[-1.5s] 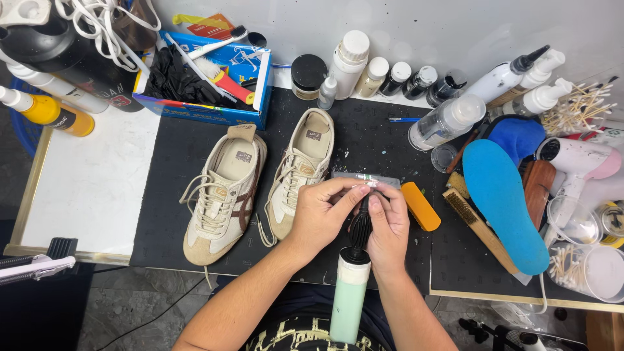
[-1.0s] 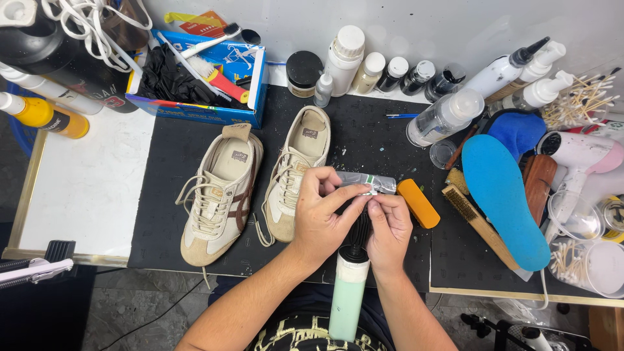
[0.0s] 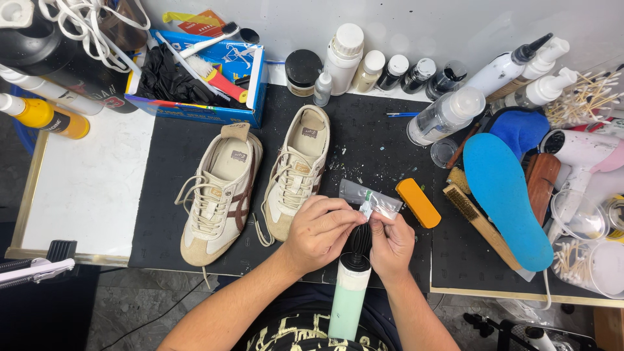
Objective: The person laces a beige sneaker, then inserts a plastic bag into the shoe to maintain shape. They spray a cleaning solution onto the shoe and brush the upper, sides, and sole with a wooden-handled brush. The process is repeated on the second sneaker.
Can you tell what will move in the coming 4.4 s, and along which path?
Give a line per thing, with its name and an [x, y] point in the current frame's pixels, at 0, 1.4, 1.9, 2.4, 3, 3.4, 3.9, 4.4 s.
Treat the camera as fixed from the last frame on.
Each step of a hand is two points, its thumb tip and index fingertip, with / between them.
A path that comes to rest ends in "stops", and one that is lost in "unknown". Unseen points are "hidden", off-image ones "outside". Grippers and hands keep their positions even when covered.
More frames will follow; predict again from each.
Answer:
clear inflatable plastic bag: [371, 199] [422, 205] [530, 188] [589, 169] [514, 178] [497, 180] [512, 163] [464, 169]
mint green hand air pump: [351, 285] [367, 273] [355, 242] [345, 230] [342, 227] [339, 227] [334, 224] [343, 227]
left hand: [358, 222]/[362, 216] [384, 230]/[360, 179] [343, 273]/[345, 232] [330, 261]/[332, 219] [322, 259]/[325, 215] [315, 258]/[319, 213] [309, 262]/[313, 215] [334, 265]/[332, 203]
right hand: [372, 219]/[370, 213] [400, 185]/[382, 187] [528, 160]/[509, 184] [519, 168]/[497, 196] [475, 173]/[456, 197] [462, 171]/[440, 193] [472, 167]/[445, 189] [424, 177]/[403, 198]

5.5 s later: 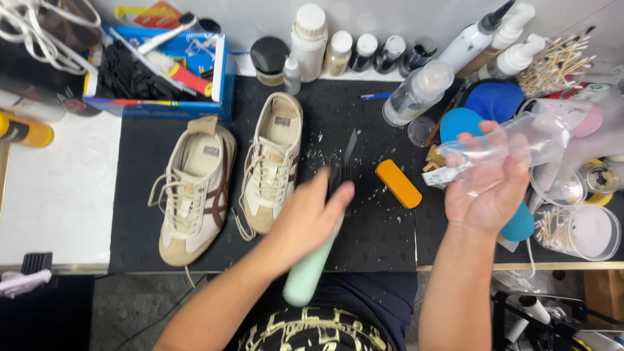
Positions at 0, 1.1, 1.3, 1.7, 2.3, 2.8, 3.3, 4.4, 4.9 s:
beige sneaker with brown stripes: [272, 162] [249, 165] [253, 170] [250, 179] [247, 184] [242, 184] [248, 182] [252, 177] [252, 175]
clear inflatable plastic bag: [502, 151] [277, 121] [288, 135] [289, 143] [289, 155] [296, 154] [303, 153] hidden hidden
mint green hand air pump: [317, 249] [342, 189] stops
left hand: [348, 188]/[331, 177] [284, 187]/[265, 150] [285, 191]/[273, 156] [291, 202]/[245, 150] [290, 201]/[245, 155] [285, 207]/[239, 162] [286, 208]/[241, 161] [277, 214]/[233, 179] [281, 206]/[231, 175]
right hand: [516, 159]/[502, 133] [284, 137]/[291, 86] [292, 148]/[285, 110] [287, 154]/[296, 139] [274, 175]/[286, 163] [281, 164]/[291, 162] [280, 166]/[294, 159] [292, 141]/[310, 143] [284, 146]/[300, 146]

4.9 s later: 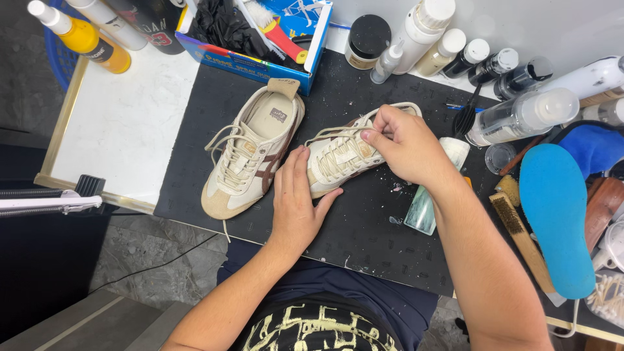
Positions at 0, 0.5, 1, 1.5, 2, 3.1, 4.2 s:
beige sneaker with brown stripes: [351, 154] [352, 160] [361, 162] [342, 172] [348, 177] [358, 174] [361, 177]
left hand: [340, 193]/[304, 148] [339, 202]/[307, 161] [339, 159]/[335, 153] [418, 113]/[415, 109] [413, 133]/[416, 103] [356, 203]/[368, 151] [364, 205]/[357, 149]
right hand: [362, 133]/[378, 138] [397, 133]/[395, 128] [394, 165]/[390, 146] [377, 179]/[386, 157] [439, 135]/[440, 121] [364, 211]/[373, 137] [349, 199]/[366, 144]

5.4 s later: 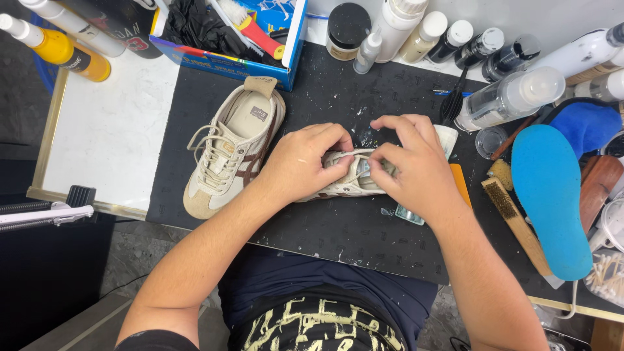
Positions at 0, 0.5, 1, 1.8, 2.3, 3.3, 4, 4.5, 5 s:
beige sneaker with brown stripes: [346, 175] [352, 173] [349, 175] [364, 159] [377, 189] [373, 191] [377, 182] [377, 177] [352, 161]
left hand: [349, 162]/[345, 149] [342, 194]/[350, 184] [352, 199]/[348, 184] [360, 180]/[350, 137] [361, 189]/[354, 176] [356, 153]/[366, 159] [365, 162]/[354, 169] [374, 169]/[363, 173] [375, 152]/[369, 145]
right hand: [373, 168]/[376, 164] [373, 184]/[369, 174] [369, 189]/[367, 183] [418, 162]/[430, 115] [399, 171]/[427, 122] [394, 164]/[408, 124] [408, 128]/[400, 107] [431, 121]/[404, 103] [398, 142]/[426, 95]

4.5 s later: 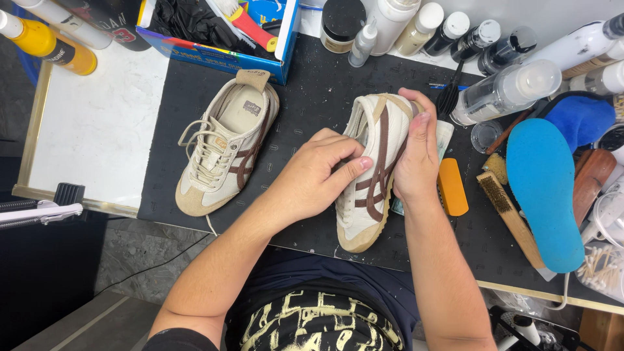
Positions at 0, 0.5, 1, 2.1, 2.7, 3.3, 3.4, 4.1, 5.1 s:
beige sneaker with brown stripes: [373, 171] [347, 155] [356, 160] [340, 177] [314, 152] [311, 153] [309, 154] [308, 153] [330, 168]
clear inflatable plastic bag: hidden hidden [370, 129] [308, 163] hidden hidden hidden hidden hidden
wooden-handled bristle brush: [510, 219] [510, 219] [510, 219] [509, 206] [389, 159] [374, 153] [389, 138] [372, 168] [384, 146]
left hand: [370, 163]/[359, 167] [371, 144]/[365, 138] [351, 223]/[318, 151] [335, 207]/[316, 179] [318, 165]/[275, 151] [319, 166]/[277, 151] [320, 167]/[277, 153] [316, 165]/[274, 152] [335, 211]/[316, 198]
right hand: [428, 112]/[400, 94] [394, 135]/[423, 86] [377, 134]/[389, 89] [491, 213]/[513, 190] [391, 183]/[396, 154] [386, 167]/[385, 150] [391, 157]/[393, 145] [381, 182]/[382, 166] [390, 168]/[390, 149]

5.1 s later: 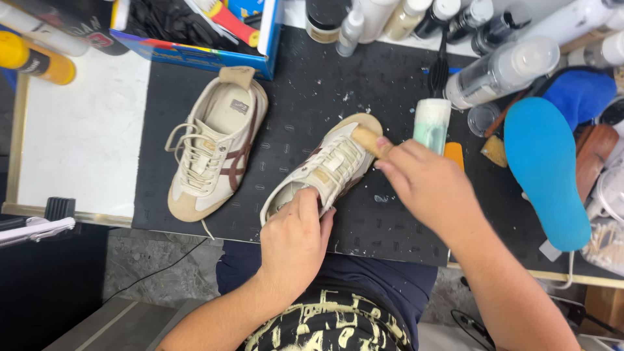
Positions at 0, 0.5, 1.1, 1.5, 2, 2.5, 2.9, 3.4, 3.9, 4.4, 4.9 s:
beige sneaker with brown stripes: [325, 171] [324, 177] [323, 175] [332, 170] [332, 189] [305, 165] [309, 164] [309, 166] [309, 167] [301, 162] [322, 188]
wooden-handled bristle brush: [377, 146] [373, 149] [378, 131] [387, 142] [397, 155] [328, 143] [358, 115] [344, 120] [349, 118] [344, 121] [394, 143]
left hand: [332, 214]/[312, 203] [329, 221]/[314, 212] [331, 219]/[317, 209] [320, 213]/[303, 194] [329, 237]/[308, 176] [310, 208]/[287, 148] [309, 209]/[289, 150] [312, 209]/[289, 150] [312, 209]/[291, 153] [301, 205]/[282, 146] [292, 181]/[342, 184]
right hand: [385, 167]/[385, 147] [380, 164]/[382, 142] [374, 152]/[376, 134] [382, 149]/[397, 124] [393, 142]/[380, 111] [331, 159]/[330, 117] [344, 137]/[350, 96] [336, 149]/[336, 108] [346, 137]/[354, 100] [343, 136]/[353, 102] [403, 129]/[384, 109]

